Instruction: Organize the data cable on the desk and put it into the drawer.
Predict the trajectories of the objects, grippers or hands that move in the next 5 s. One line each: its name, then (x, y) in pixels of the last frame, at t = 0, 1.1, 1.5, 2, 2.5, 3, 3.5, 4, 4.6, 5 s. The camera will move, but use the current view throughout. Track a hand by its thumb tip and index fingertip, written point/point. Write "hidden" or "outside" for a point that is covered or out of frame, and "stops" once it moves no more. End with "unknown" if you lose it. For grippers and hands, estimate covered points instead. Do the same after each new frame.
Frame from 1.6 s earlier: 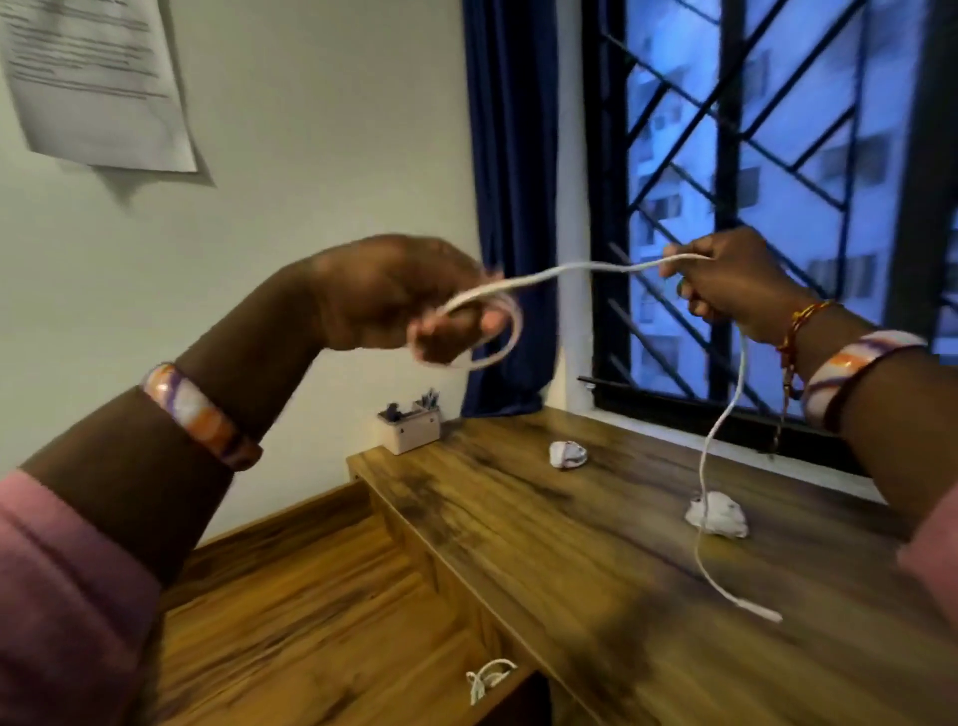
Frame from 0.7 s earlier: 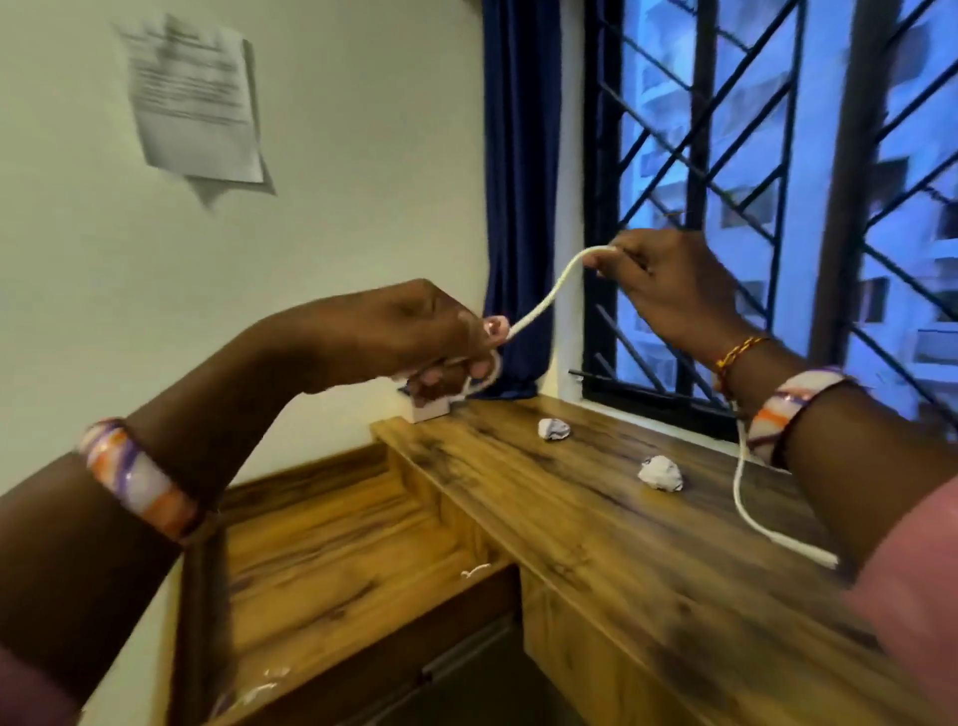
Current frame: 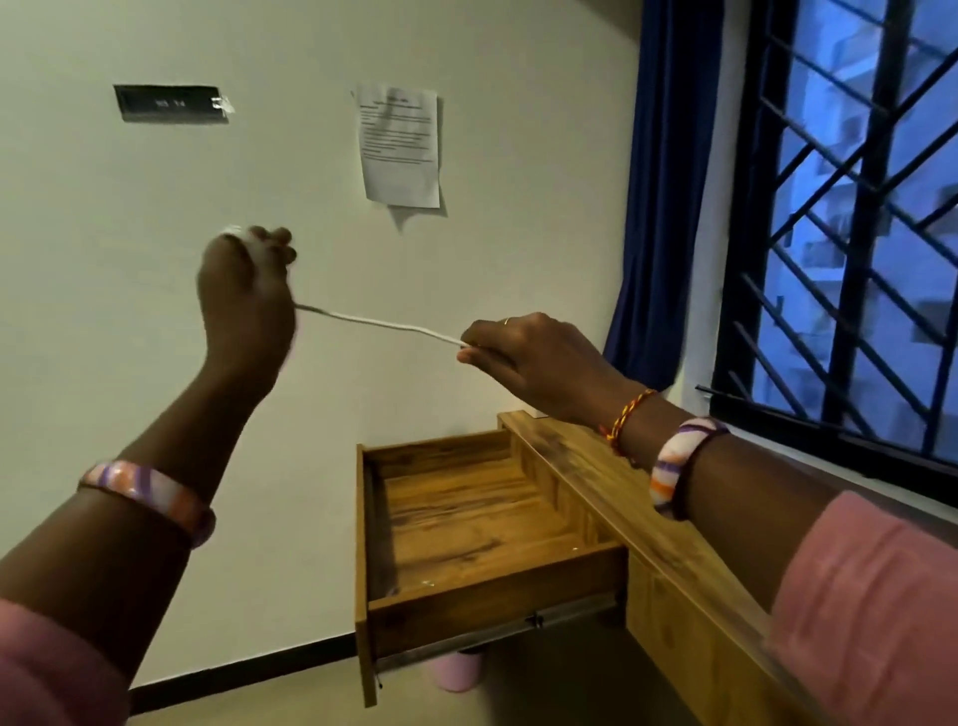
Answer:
white data cable: (322, 311) (579, 294) (592, 291) (574, 279) (514, 312) (416, 309) (417, 298) (550, 300) (625, 360) (664, 382)
left hand: (259, 235)/(287, 249) (583, 280)/(544, 291) (584, 272)/(582, 290) (575, 257)/(583, 295) (519, 257)/(536, 289) (428, 295)/(433, 297) (407, 288)/(406, 279) (541, 286)/(535, 287) (630, 335)/(638, 364) (667, 353)/(665, 377)
right hand: (459, 345)/(467, 339) (613, 301)/(594, 304) (593, 289)/(588, 292) (570, 288)/(572, 293) (500, 288)/(504, 286) (400, 268)/(406, 265) (412, 268)/(406, 283) (544, 294)/(543, 305) (617, 363)/(621, 357) (664, 375)/(664, 361)

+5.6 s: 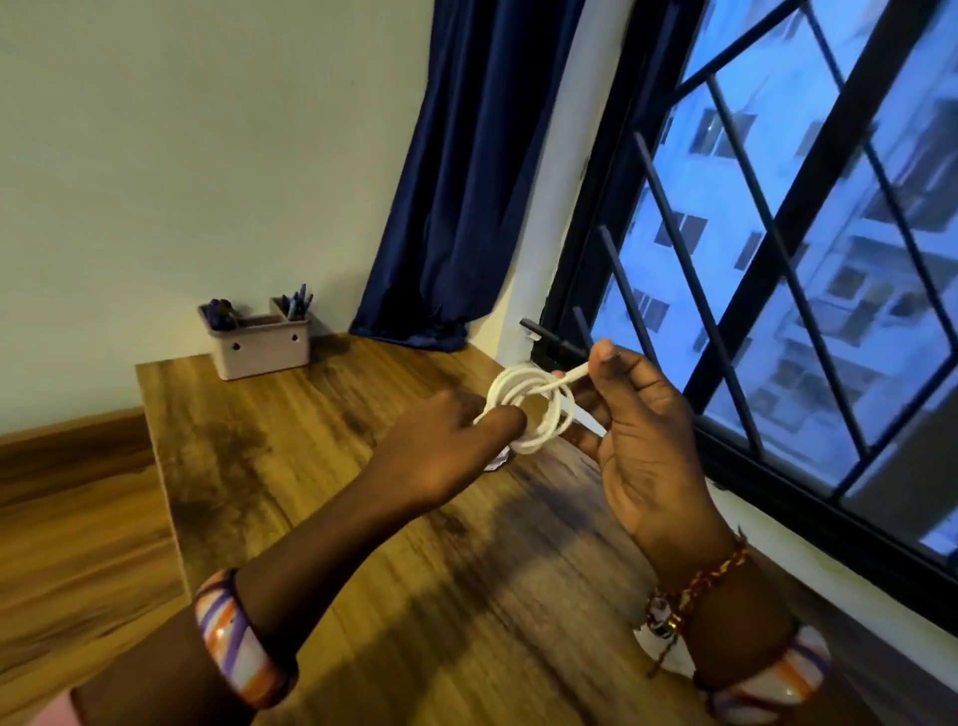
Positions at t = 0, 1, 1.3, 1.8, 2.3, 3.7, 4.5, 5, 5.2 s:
white data cable: (530, 407) hidden hidden hidden hidden hidden hidden hidden outside

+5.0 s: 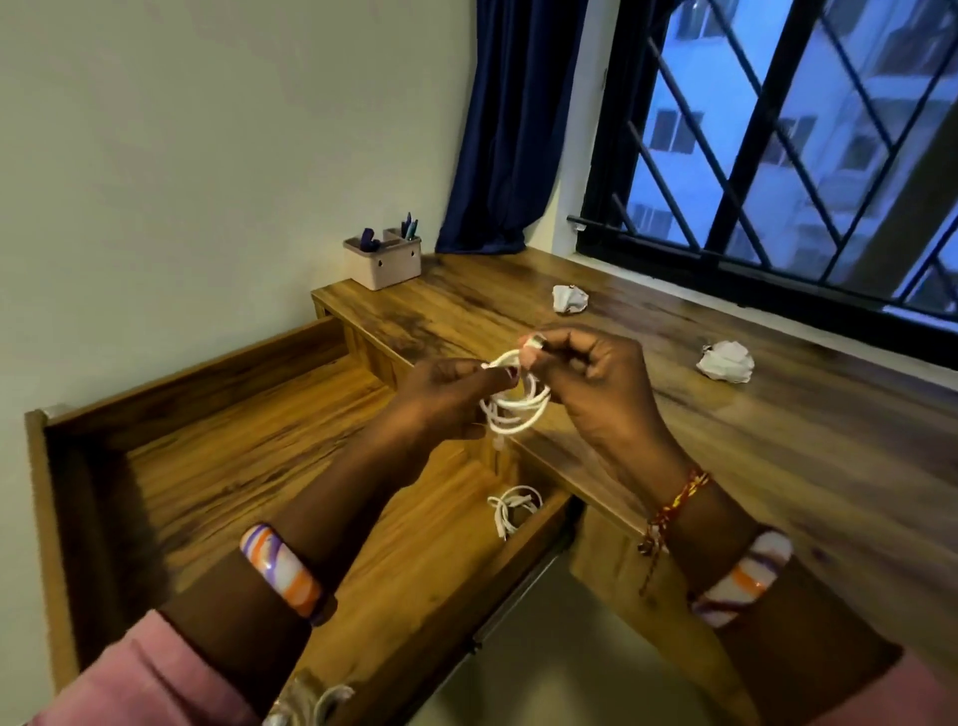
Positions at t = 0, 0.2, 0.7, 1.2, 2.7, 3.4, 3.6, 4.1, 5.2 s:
white data cable: (515, 395) (476, 455) (469, 477) hidden hidden (483, 481) stops
white data cable: hidden hidden hidden hidden outside (881, 593) (563, 533) hidden hidden
left hand: (509, 368)/(518, 388) (474, 442)/(466, 466) (454, 470)/(461, 486) (540, 458)/(526, 435) outside (769, 613)/(788, 555) (481, 567)/(503, 516) unknown
right hand: (517, 351)/(515, 332) (572, 436)/(579, 402) (634, 487)/(638, 450) (644, 483)/(643, 467) outside (895, 579)/outside outside unknown

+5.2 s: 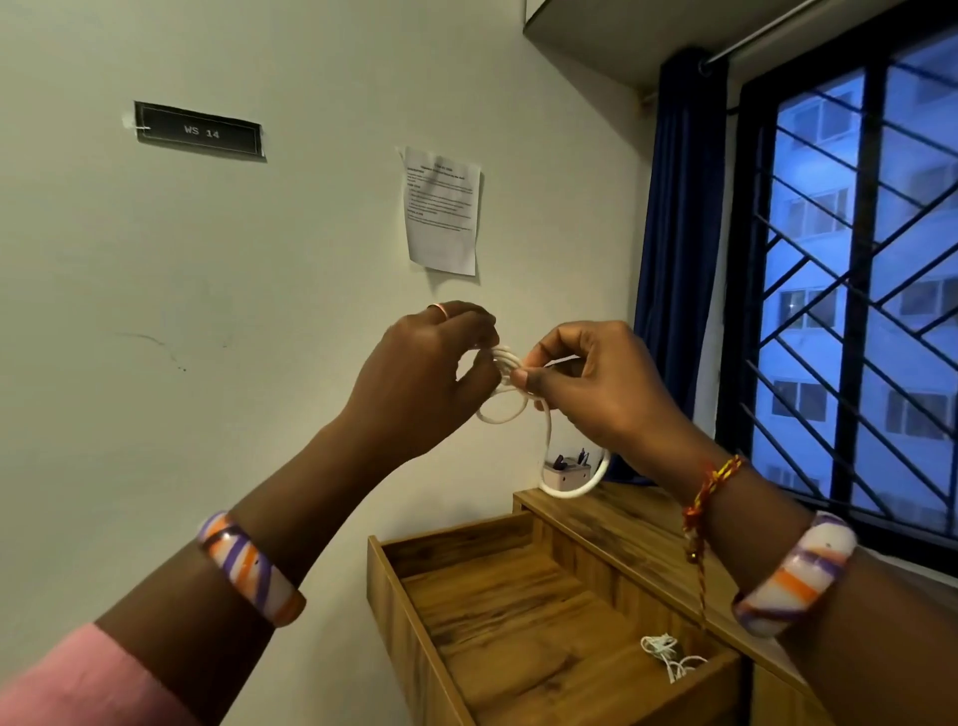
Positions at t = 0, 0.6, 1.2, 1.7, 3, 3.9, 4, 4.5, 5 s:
white data cable: (524, 392) (565, 416) (706, 413) (859, 421) (872, 383) outside outside outside (823, 446)
left hand: (490, 353)/(490, 341) (535, 387)/(531, 372) (703, 382)/(700, 375) (845, 409)/(849, 390) (875, 377)/(879, 381) outside outside outside (819, 422)/(837, 436)
right hand: (511, 367)/(520, 367) (545, 384)/(555, 383) (727, 422)/(699, 391) (859, 395)/(871, 401) (882, 381)/(873, 390) outside outside outside (842, 413)/(837, 408)

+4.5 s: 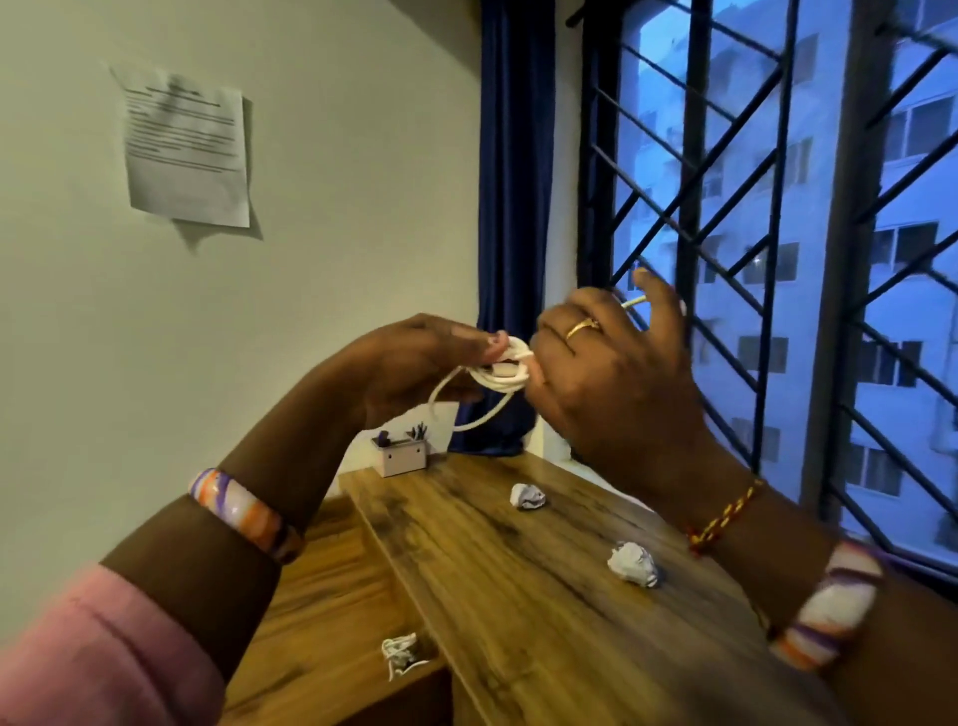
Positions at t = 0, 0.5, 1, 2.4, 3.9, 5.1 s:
white data cable: (498, 374) (132, 443) (253, 423) (490, 333) (417, 347) (135, 489)
left hand: (508, 352)/(517, 369) (113, 404)/(167, 425) (249, 408)/(252, 403) (486, 327)/(487, 335) (409, 336)/(414, 313) (125, 486)/(135, 476)
right hand: (542, 355)/(555, 347) (187, 386)/(173, 379) (247, 423)/(253, 407) (489, 330)/(476, 324) (446, 341)/(433, 338) (140, 465)/(140, 455)

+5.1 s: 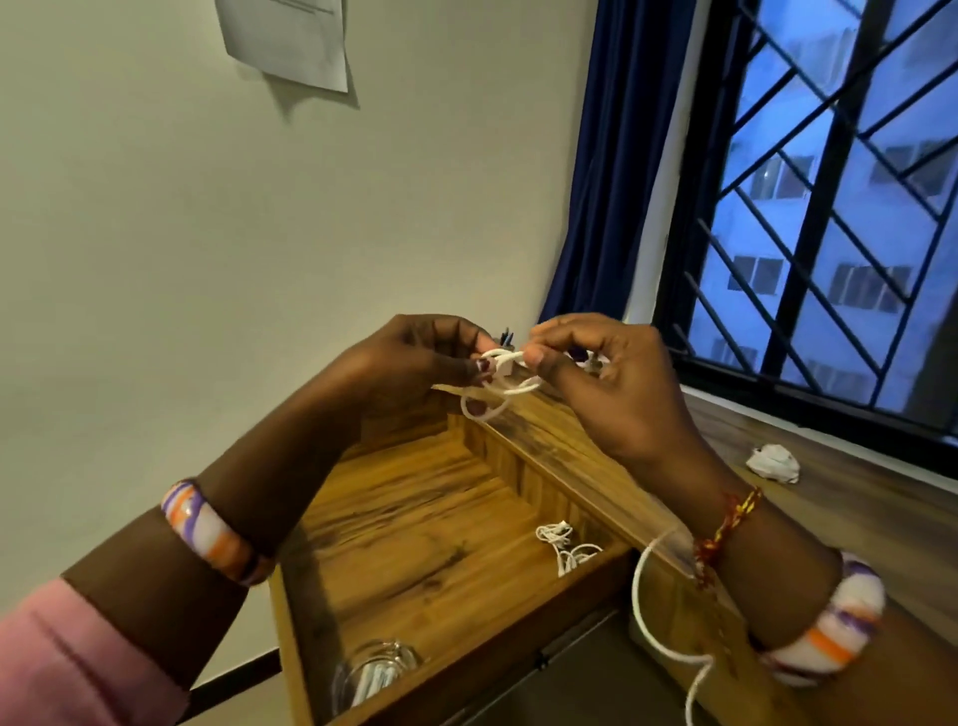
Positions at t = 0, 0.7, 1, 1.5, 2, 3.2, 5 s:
white data cable: (506, 374) (110, 393) (129, 318) (296, 258) (609, 229) (895, 270) (656, 137)
left hand: (478, 373)/(501, 361) (47, 317)/(95, 320) (27, 328)/(9, 337) (93, 239)/(68, 216) (397, 199)/(393, 226) (911, 123)/(945, 110) outside
right hand: (521, 349)/(512, 337) (94, 416)/(67, 405) (233, 299)/(134, 259) (448, 269)/(401, 261) (806, 233)/(766, 220) outside/(870, 169) (711, 206)/(715, 266)

